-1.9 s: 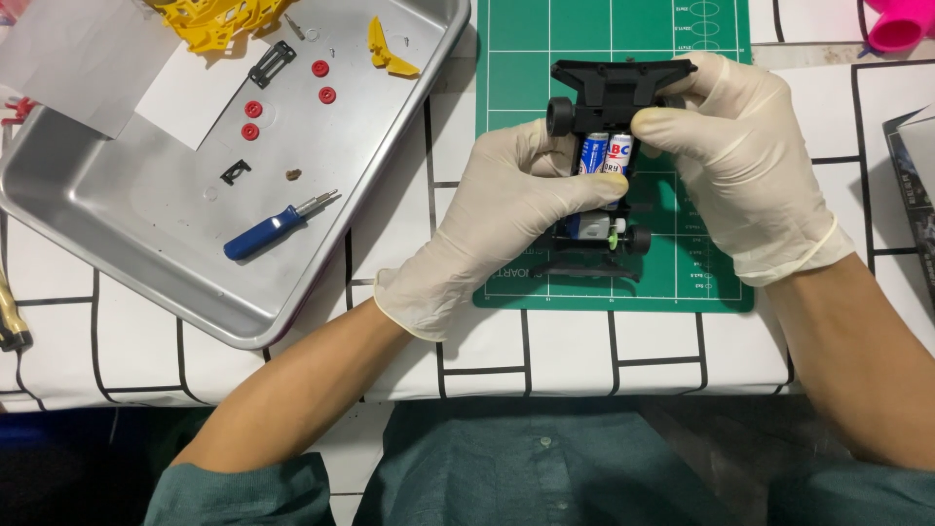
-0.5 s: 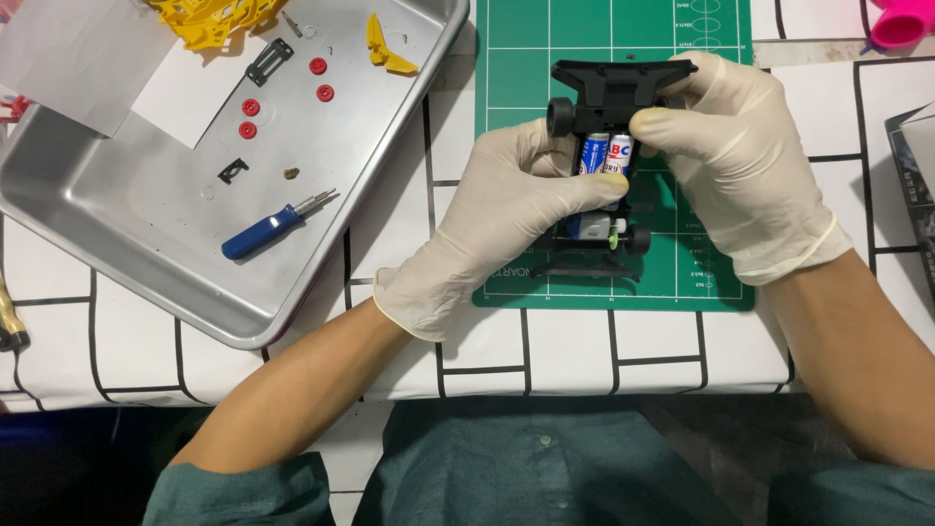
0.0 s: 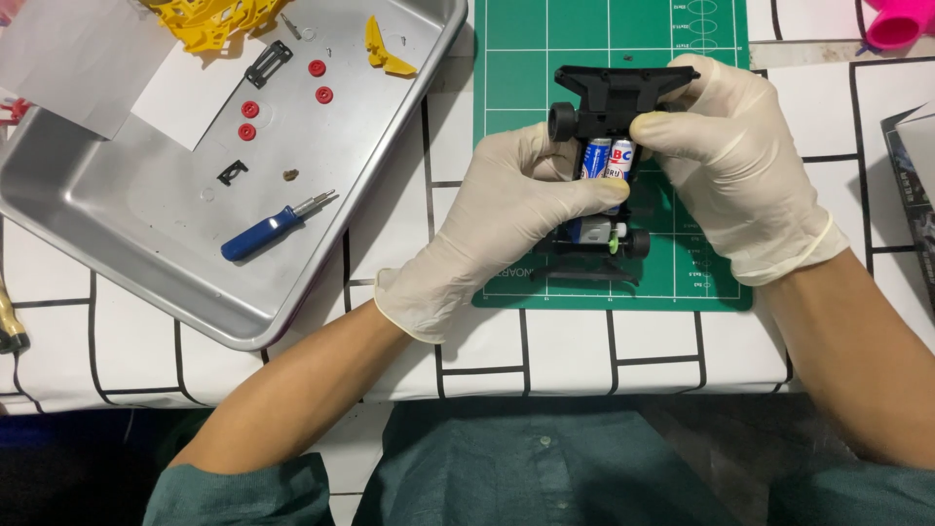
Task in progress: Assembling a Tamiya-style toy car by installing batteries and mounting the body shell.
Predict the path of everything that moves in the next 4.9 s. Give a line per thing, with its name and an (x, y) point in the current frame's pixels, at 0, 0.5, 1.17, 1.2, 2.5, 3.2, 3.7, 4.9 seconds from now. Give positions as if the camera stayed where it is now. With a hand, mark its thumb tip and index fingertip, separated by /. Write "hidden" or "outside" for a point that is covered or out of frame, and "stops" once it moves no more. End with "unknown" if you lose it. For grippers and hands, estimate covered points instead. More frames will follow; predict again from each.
right hand: (629, 128)/(631, 96) (629, 125)/(632, 98) (630, 124)/(637, 96) (630, 125)/(635, 95) (628, 124)/(637, 96) (629, 123)/(637, 99) (629, 124)/(635, 98) (634, 127)/(662, 113)

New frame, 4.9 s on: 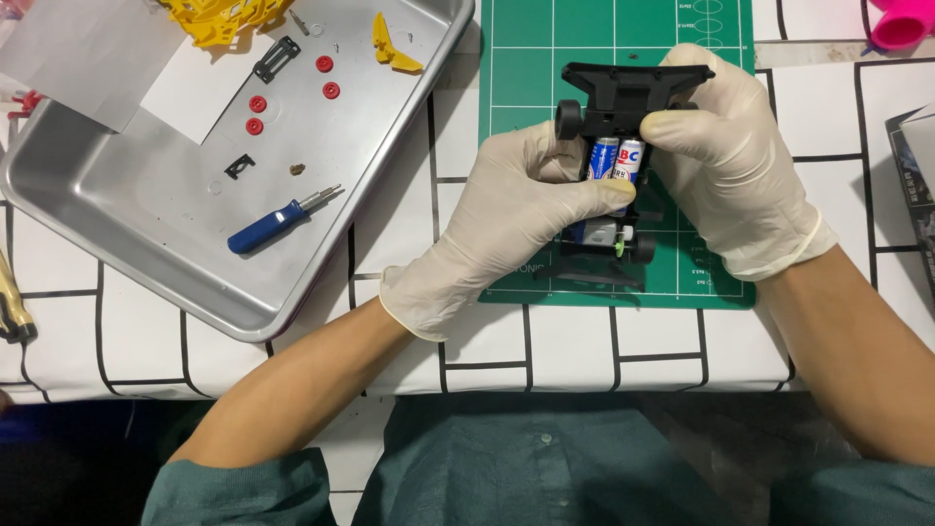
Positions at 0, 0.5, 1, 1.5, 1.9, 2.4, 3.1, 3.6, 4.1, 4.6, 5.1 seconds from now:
black toy car chassis: (614, 168) (584, 128) (589, 135) (587, 135) (590, 131) (604, 152) (590, 136) (544, 99) (565, 125) (568, 132) (571, 135)
blue and white AA battery: (625, 171) (596, 127) (598, 136) (597, 135) (601, 130) (617, 152) (603, 137) (556, 93) (578, 122) (580, 131) (599, 136)
blue and white AA battery: (600, 169) (570, 128) (573, 136) (573, 135) (575, 131) (594, 149) (577, 134) (530, 94) (558, 122) (559, 130) (562, 134)
left hand: (630, 190)/(626, 160) (605, 147)/(590, 115) (607, 157)/(600, 114) (608, 156)/(596, 121) (608, 151)/(598, 121) (628, 169)/(615, 149) (612, 154)/(604, 119) (565, 108)/(553, 73) (563, 109)/(574, 95) (568, 120)/(579, 106) (567, 122)/(578, 104)
right hand: (639, 123)/(667, 110) (564, 202)/(565, 67) (566, 212)/(566, 136) (566, 213)/(559, 132) (584, 186)/(556, 124) (634, 106)/(634, 98) (640, 103)/(616, 73) (600, 143)/(586, 87) (593, 156)/(598, 70) (598, 154)/(588, 90) (605, 138)/(625, 114)

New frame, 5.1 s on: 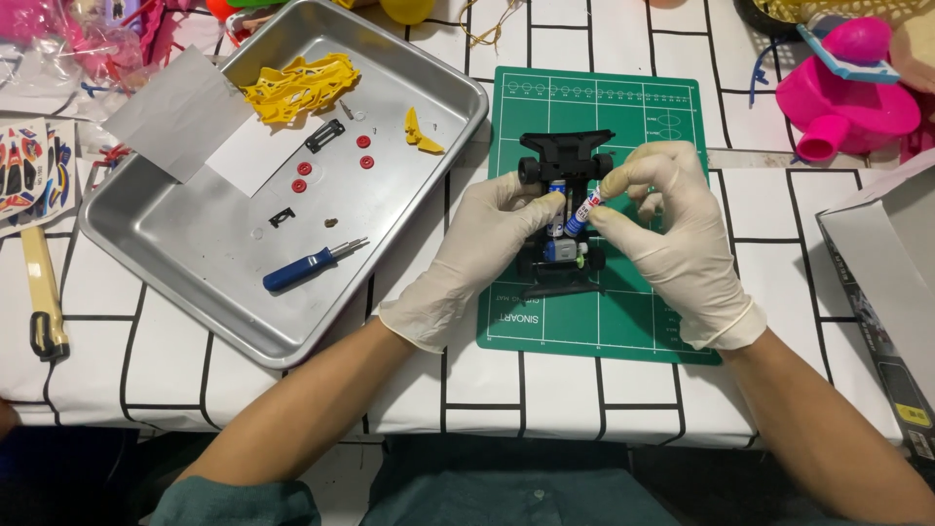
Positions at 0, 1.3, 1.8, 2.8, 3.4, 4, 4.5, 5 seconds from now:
black toy car chassis: (564, 209) (583, 218) (582, 218) (577, 213) (576, 216) (567, 218) (580, 215) (573, 225)
blue and white AA battery: (586, 210) hidden (644, 222) (687, 204) (545, 101) hidden hidden (415, 94)
blue and white AA battery: (557, 207) (582, 212) (585, 212) (666, 159) (481, 112) hidden hidden (369, 90)
black slotted battery clip: (324, 136) (324, 136) (324, 136) (324, 136) (324, 136) (324, 136) (318, 137) (561, 158)
left hand: (561, 198)/(570, 185) (574, 214)/(590, 187) (570, 211)/(587, 189) (563, 219)/(584, 182) (553, 227)/(558, 169) (548, 224)/(563, 174) (549, 211)/(563, 185) (582, 268)/(571, 175)
right hand: (591, 212)/(606, 195) (568, 229)/(586, 218) (587, 223)/(592, 225) (672, 172)/(647, 142) (514, 78)/(480, 97) (424, 80)/(394, 101) (343, 114)/(331, 128) (557, 167)/(554, 147)

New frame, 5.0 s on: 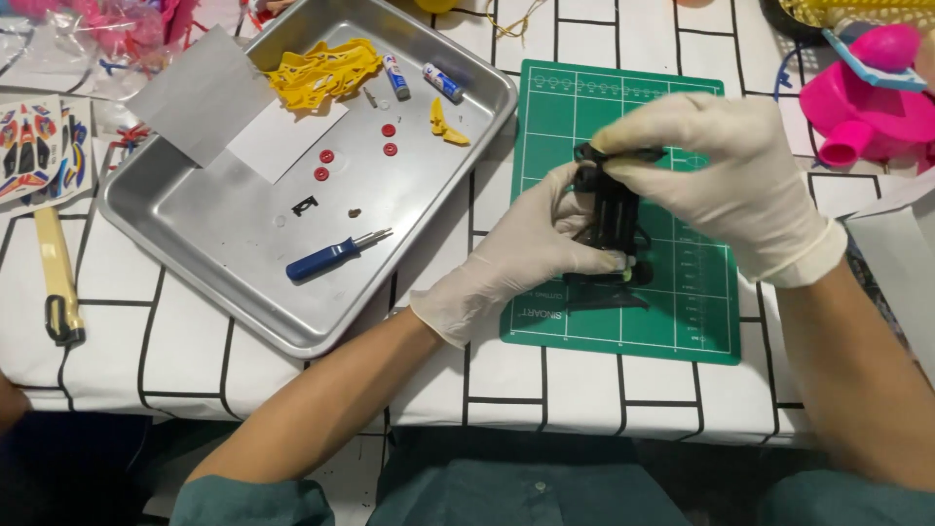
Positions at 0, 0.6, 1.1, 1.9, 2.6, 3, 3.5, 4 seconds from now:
black slotted battery clip: (614, 153) (625, 218) (625, 220) (626, 226) (625, 230) (620, 232) (622, 234) (623, 223)
left hand: (622, 266)/(607, 171) (627, 264)/(624, 172) (625, 262)/(616, 168) (628, 233)/(623, 196) (617, 225)/(615, 195) (615, 228)/(616, 198) (614, 226)/(616, 200) (603, 221)/(612, 195)
right hand: (602, 163)/(603, 143) (632, 215)/(626, 207) (630, 215)/(623, 209) (629, 226)/(620, 220) (643, 237)/(645, 220) (634, 241)/(641, 224) (640, 243)/(645, 230) (630, 230)/(632, 204)

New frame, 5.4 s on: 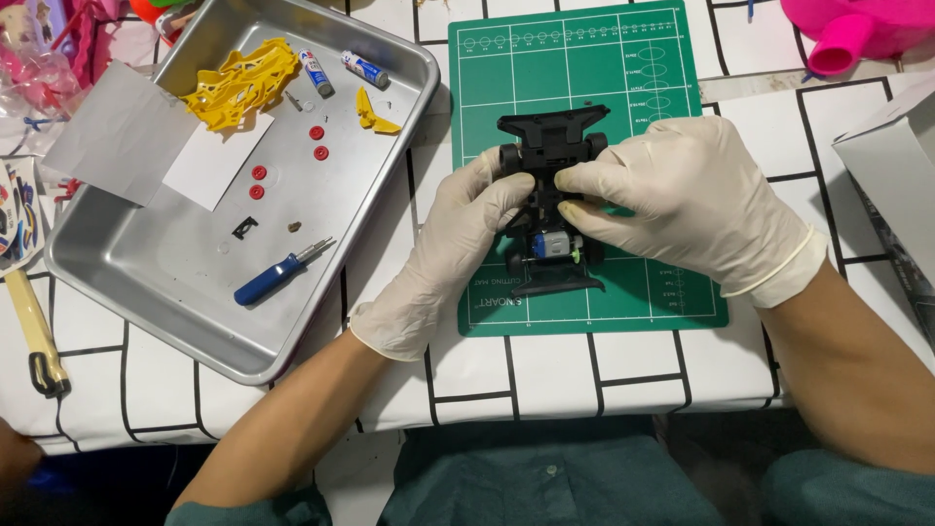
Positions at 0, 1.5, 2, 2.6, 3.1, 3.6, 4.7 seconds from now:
black slotted battery clip: (549, 197) hidden (556, 193) (552, 185) (545, 175) (545, 173) hidden
left hand: (526, 183)/(542, 164) (545, 201)/(549, 153) (546, 203)/(540, 149) (541, 193)/(493, 98) (538, 195)/(483, 95) (541, 200)/(496, 93) (514, 193)/(530, 170)
right hand: (560, 191)/(567, 176) (590, 146)/(607, 148) (565, 193)/(572, 175) (570, 197)/(562, 162) (568, 186)/(556, 155) (568, 180)/(559, 156) (308, 134)/(275, 110)

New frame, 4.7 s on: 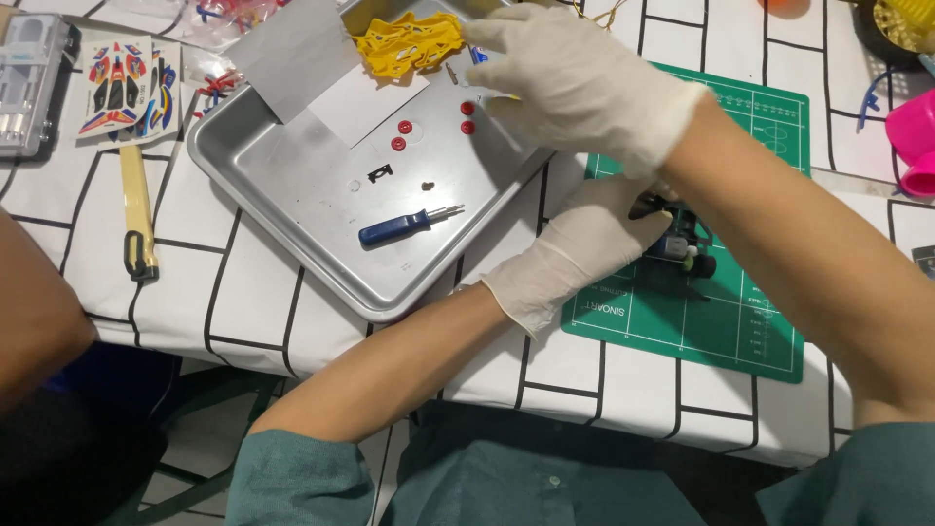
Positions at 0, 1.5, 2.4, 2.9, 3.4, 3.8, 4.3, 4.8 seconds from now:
black toy car chassis: (675, 226) (675, 223) (681, 211) (663, 183) (690, 181) (695, 178) stops
yellow car body shell: (411, 44) (460, 84) (796, 167) (717, 179) (696, 184) (701, 184) (703, 179) (692, 180)
left hand: (656, 215)/(669, 199) (654, 214)/(644, 193) (687, 191)/(680, 156) (667, 160)/(658, 125) (682, 172)/(688, 127) (680, 173)/(692, 124) (665, 183)/(684, 128) (717, 203)/(684, 138)
right hand: (489, 107)/(464, 77) (455, 128)/(410, 25) (770, 197)/(853, 133) (712, 236)/(744, 152) (662, 256)/(727, 155) (661, 255)/(733, 155) (665, 244)/(743, 150) (653, 249)/(728, 149)

